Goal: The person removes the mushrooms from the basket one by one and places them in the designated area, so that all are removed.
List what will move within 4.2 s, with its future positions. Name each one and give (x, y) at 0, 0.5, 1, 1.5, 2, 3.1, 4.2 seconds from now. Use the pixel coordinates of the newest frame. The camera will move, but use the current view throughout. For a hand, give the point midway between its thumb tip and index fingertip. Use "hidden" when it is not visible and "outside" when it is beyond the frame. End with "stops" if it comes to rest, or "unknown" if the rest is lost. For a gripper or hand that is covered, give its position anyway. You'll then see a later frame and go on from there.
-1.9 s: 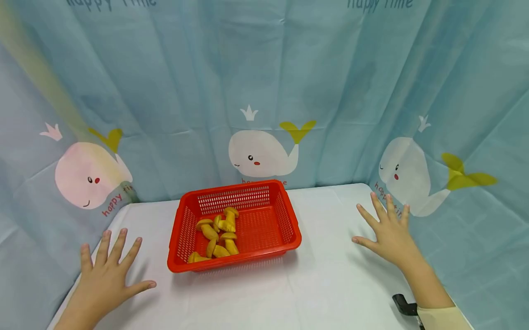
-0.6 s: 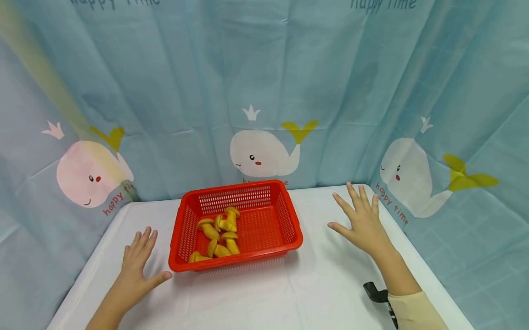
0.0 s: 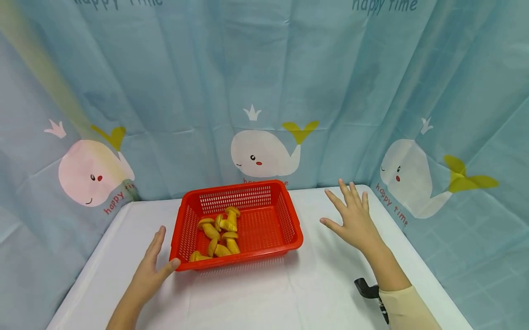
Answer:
left hand: (164, 243) (167, 244) (173, 246) (175, 249) stops
right hand: (320, 207) (310, 202) (294, 193) (283, 177) (265, 163) (225, 168) (222, 188)

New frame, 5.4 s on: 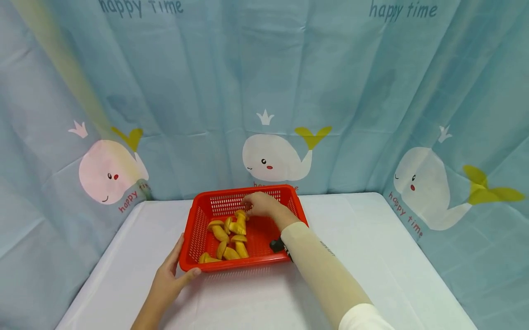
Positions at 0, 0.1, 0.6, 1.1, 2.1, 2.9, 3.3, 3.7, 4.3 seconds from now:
yellow mushroom: (241, 221) (241, 221) (241, 221) (241, 221) (243, 208) (275, 197) (289, 198) (299, 200) (314, 209)
right hand: (237, 211) (236, 211) (237, 215) (236, 217) (236, 198) (270, 186) (286, 187) (301, 191) (316, 200)

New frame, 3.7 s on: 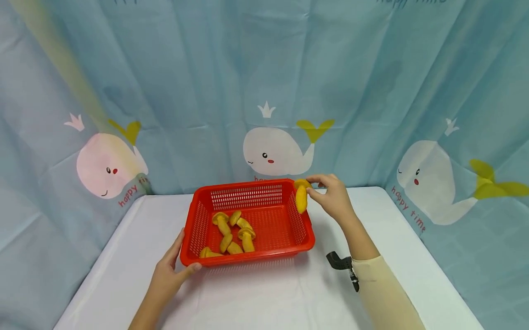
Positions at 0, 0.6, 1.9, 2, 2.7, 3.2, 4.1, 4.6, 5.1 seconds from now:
yellow mushroom: (301, 195) (316, 204) (319, 217) (320, 220) (320, 221) stops
right hand: (303, 186) (318, 196) (320, 210) (320, 211) (321, 213) (320, 216) (323, 203) (311, 200) (294, 190)

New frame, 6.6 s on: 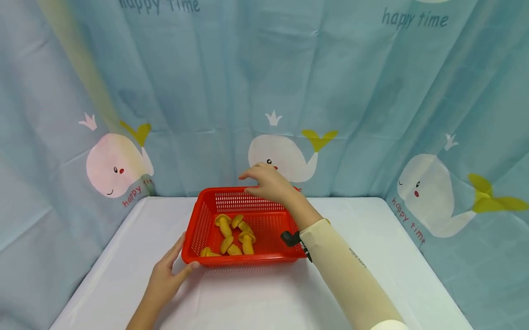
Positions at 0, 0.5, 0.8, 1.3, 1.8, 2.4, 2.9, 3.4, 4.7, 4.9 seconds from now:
yellow mushroom: (243, 225) (243, 225) (243, 225) (243, 225) (243, 225) (242, 225) (242, 222) (242, 209) (278, 208) (287, 210)
right hand: (235, 187) (228, 193) (225, 201) (226, 209) (225, 217) (227, 223) (228, 218) (230, 203) (273, 198) (282, 200)

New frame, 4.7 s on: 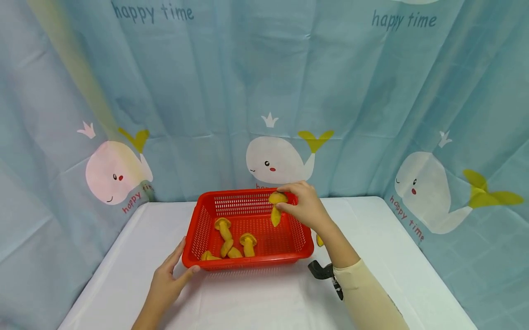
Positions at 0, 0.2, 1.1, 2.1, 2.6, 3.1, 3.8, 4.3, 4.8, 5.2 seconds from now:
yellow mushroom: (276, 209) (285, 210) (312, 221) (326, 229) (336, 223) (344, 220) (346, 222) (347, 225) (347, 229) (346, 232)
right hand: (271, 199) (279, 201) (308, 214) (324, 221) (334, 216) (343, 213) (345, 214) (346, 218) (346, 221) (343, 224)

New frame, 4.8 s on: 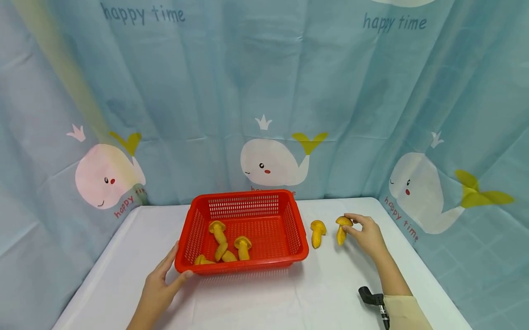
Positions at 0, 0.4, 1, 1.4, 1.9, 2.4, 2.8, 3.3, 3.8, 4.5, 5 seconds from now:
right hand: (340, 223) (338, 225) (335, 224) (333, 227) (333, 226) (333, 227) (336, 224) (338, 219) (326, 216) (314, 220) (277, 220)

